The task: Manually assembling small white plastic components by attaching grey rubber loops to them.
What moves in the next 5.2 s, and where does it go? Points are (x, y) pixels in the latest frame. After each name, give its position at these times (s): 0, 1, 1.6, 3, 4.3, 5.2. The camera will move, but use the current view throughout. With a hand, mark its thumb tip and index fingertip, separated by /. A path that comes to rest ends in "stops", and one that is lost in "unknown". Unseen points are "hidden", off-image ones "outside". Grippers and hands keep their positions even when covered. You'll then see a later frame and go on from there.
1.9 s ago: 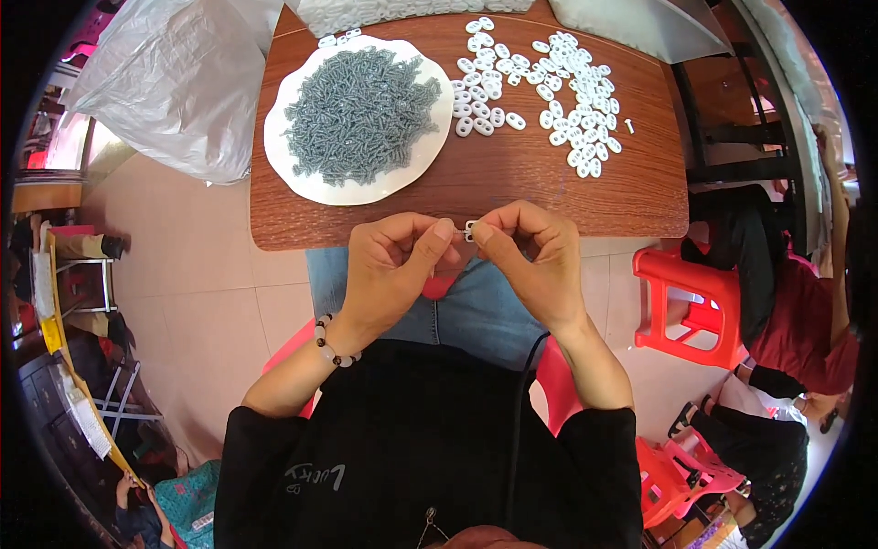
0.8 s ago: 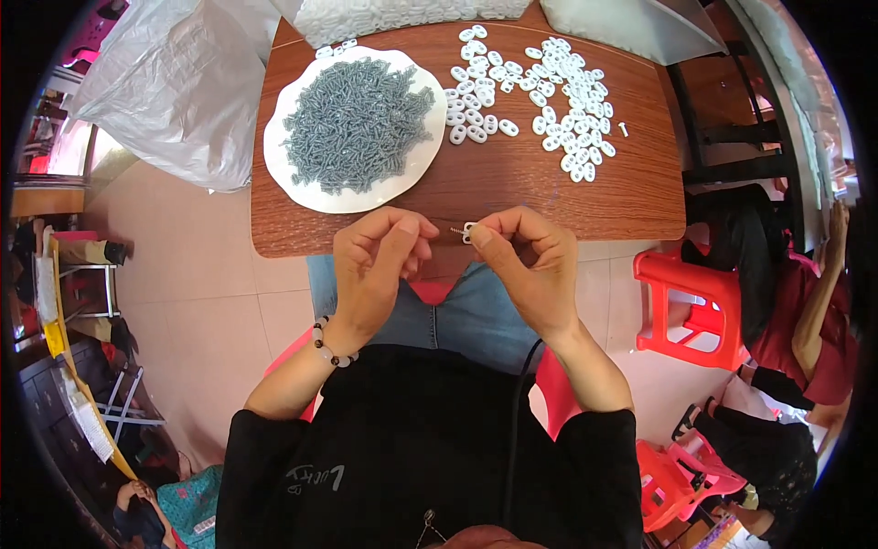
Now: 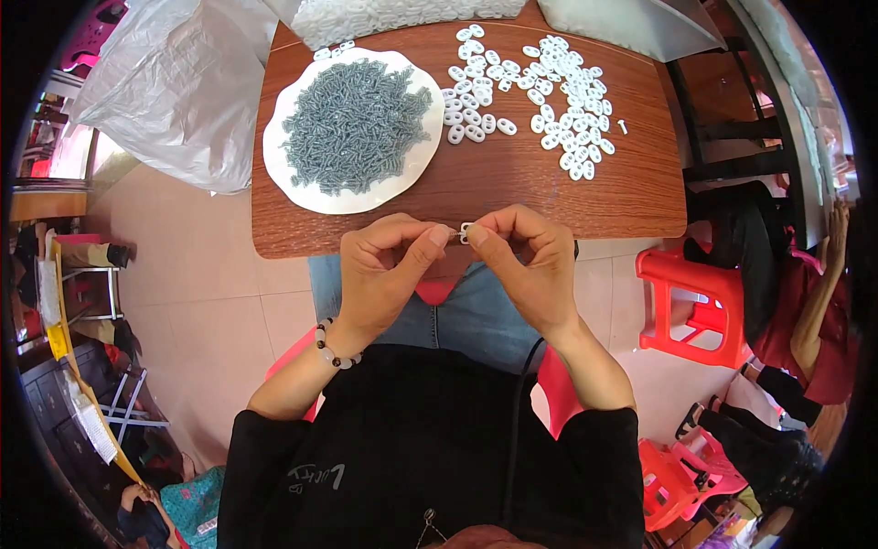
white plastic slotted insert: (466, 233) (482, 221) (569, 204) (581, 191) (516, 216) (501, 231)
small grey spring: (456, 232) (468, 222) (554, 201) (568, 186) (502, 213) (489, 230)
white oval plastic shell: (506, 126) (506, 126) (506, 126) (523, 163) (486, 232) (472, 227)
left hand: (443, 235)/(448, 231) (428, 224)/(440, 224) (452, 128)/(456, 118) (519, 151)/(528, 163) (476, 229)/(491, 227) (456, 227)/(473, 220)
right hand: (476, 234)/(473, 239) (490, 223)/(486, 226) (581, 206)/(572, 207) (596, 192)/(586, 200) (530, 214)/(522, 216) (510, 233)/(516, 240)

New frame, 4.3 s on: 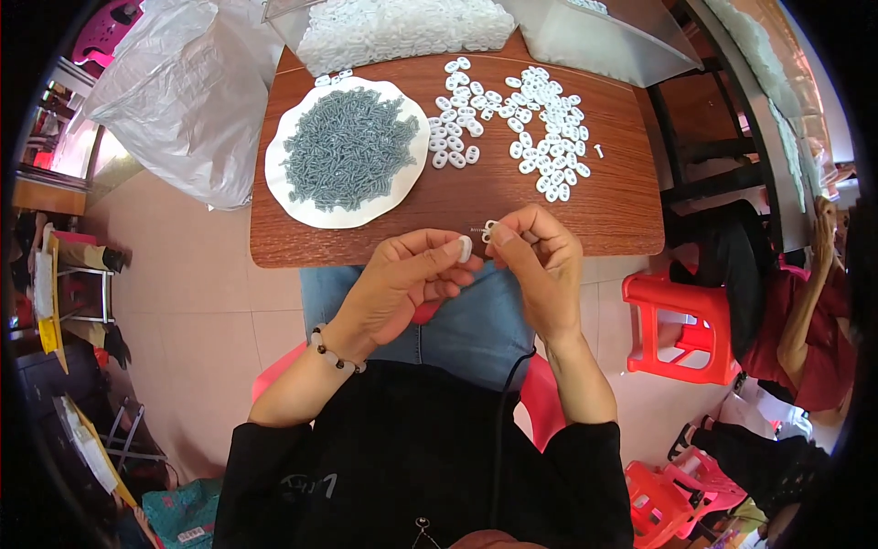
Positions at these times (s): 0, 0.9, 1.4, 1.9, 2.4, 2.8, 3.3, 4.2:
white plastic slotted insert: (490, 232) (477, 247) (474, 246) (473, 247) (472, 247) (471, 252) (462, 253) (465, 272)
small grey spring: (477, 229) (466, 246) (462, 245) (461, 246) (459, 246) (459, 250) hidden hidden
white oval plastic shell: (464, 248) (451, 244) (449, 244) (448, 244) (444, 242) (447, 246) (449, 250) (458, 267)
left hand: (454, 245)/(469, 244) (436, 242)/(452, 238) (433, 244)/(449, 237) (434, 245)/(448, 238) (430, 243)/(444, 238) (434, 245)/(448, 241) (436, 252)/(447, 243) (445, 271)/(453, 269)
right hand: (503, 230)/(495, 232) (485, 249)/(491, 255) (480, 247)/(486, 254) (482, 248)/(486, 257) (480, 249)/(486, 255) (478, 254)/(484, 260) (472, 257)/(478, 260) (458, 286)/(474, 281)

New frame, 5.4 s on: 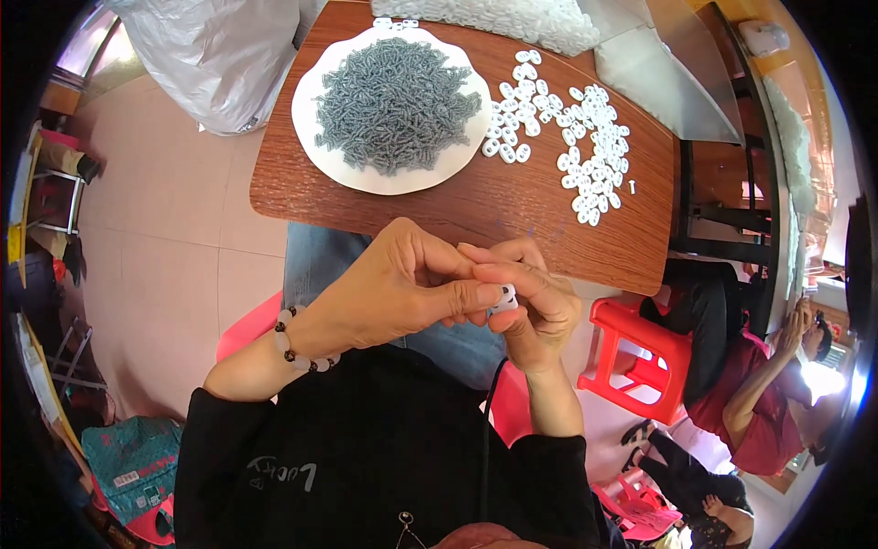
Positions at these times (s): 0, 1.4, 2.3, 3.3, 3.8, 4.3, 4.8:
white plastic slotted insert: (505, 302) (521, 253) hidden hidden hidden hidden hidden
white oval plastic shell: (503, 298) (519, 250) hidden hidden hidden hidden hidden
white plastic slotted insert: hidden hidden hidden hidden (538, 126) (561, 145) (546, 241)
left hand: (496, 297)/(497, 299) (505, 240)/(510, 255) (709, 69)/(682, 62) (463, 299)/(461, 308) (456, 287)/(454, 295) (463, 278)/(463, 286) (489, 193)/(496, 180)
right hand: (482, 337)/(476, 265) (540, 269)/(492, 216) (625, 242)/(582, 219) (576, 147)/(575, 137) (552, 129)/(554, 123) (564, 149)/(566, 137) (550, 241)/(544, 230)

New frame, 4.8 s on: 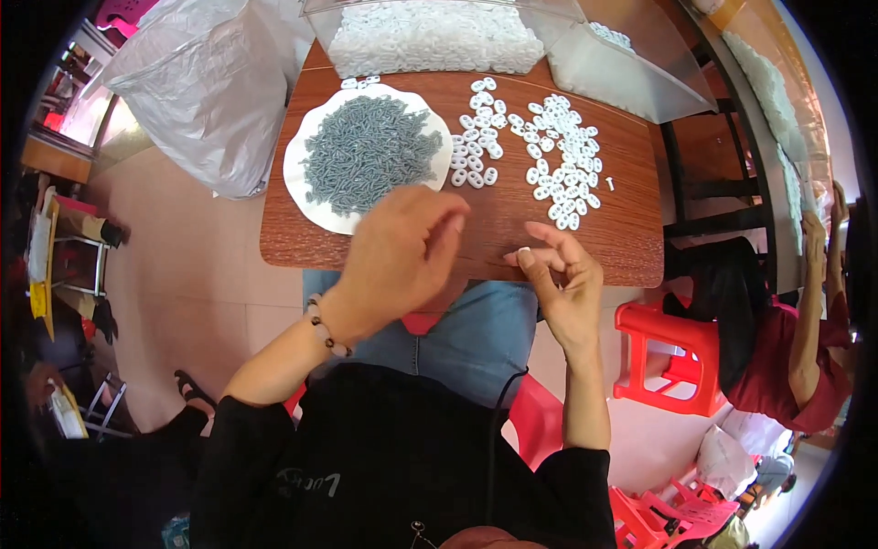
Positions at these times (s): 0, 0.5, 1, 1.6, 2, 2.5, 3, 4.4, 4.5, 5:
white plastic slotted insert: (524, 253) (515, 254) (506, 256) (505, 250) hidden hidden hidden (496, 241) (505, 250) (512, 264)
small grey spring: hidden hidden (366, 145) (368, 142) (384, 160) hidden hidden hidden hidden (491, 263)
left hand: (454, 219)/(458, 206) (375, 169)/(367, 162) (363, 142)/(364, 145) (361, 139)/(370, 143) (372, 165)/(375, 159) (380, 178)/(383, 174) (375, 191)/(378, 200) (473, 244)/(469, 244) (487, 250)/(483, 250) (484, 259)/(484, 262)
right hand: (527, 252)/(522, 243) (518, 266)/(515, 270) (514, 257)/(505, 262) (510, 254)/(505, 253) (415, 182)/(409, 174) (396, 185)/(398, 179) (402, 179)/(407, 182) (499, 240)/(499, 240) (510, 253)/(509, 253) (519, 265)/(514, 265)

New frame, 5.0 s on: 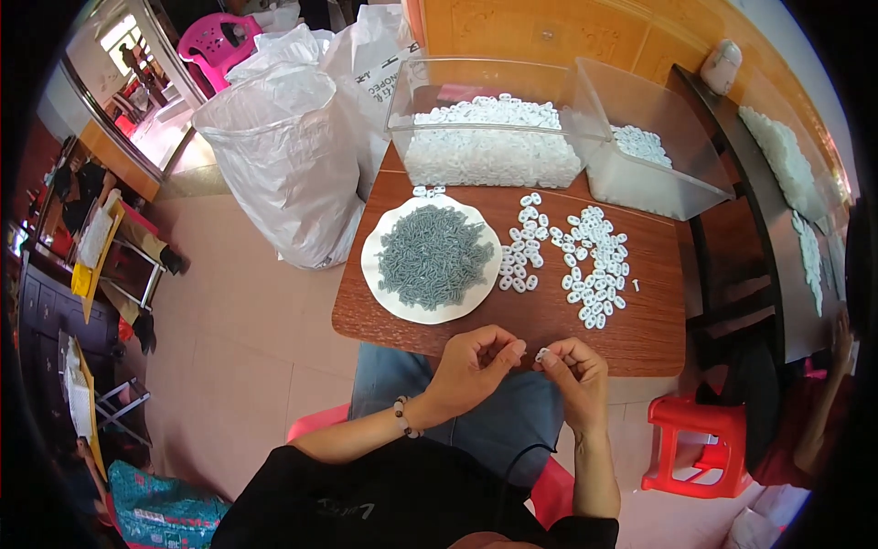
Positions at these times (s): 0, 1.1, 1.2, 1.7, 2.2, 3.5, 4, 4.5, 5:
white plastic slotted insert: (543, 355) (529, 359) (530, 360) (528, 360) (524, 360) (527, 355) (538, 355) (613, 350) (601, 349)
small grey spring: (525, 354) (519, 351) (520, 353) (521, 357) (519, 359) (520, 354) (529, 353) (607, 346) (594, 344)
left hand: (520, 350)/(520, 353) (514, 343)/(517, 352) (515, 344)/(517, 352) (515, 352)/(516, 359) (517, 353)/(516, 361) (506, 345)/(516, 357) (513, 339)/(519, 344) (574, 306)/(573, 286) (562, 293)/(558, 289)
right hand: (549, 356)/(545, 357) (537, 361)/(535, 365) (535, 363)/(535, 366) (534, 362)/(535, 365) (531, 362)/(531, 366) (535, 357)/(531, 359) (546, 357)/(540, 359) (623, 352)/(617, 357) (610, 350)/(604, 355)

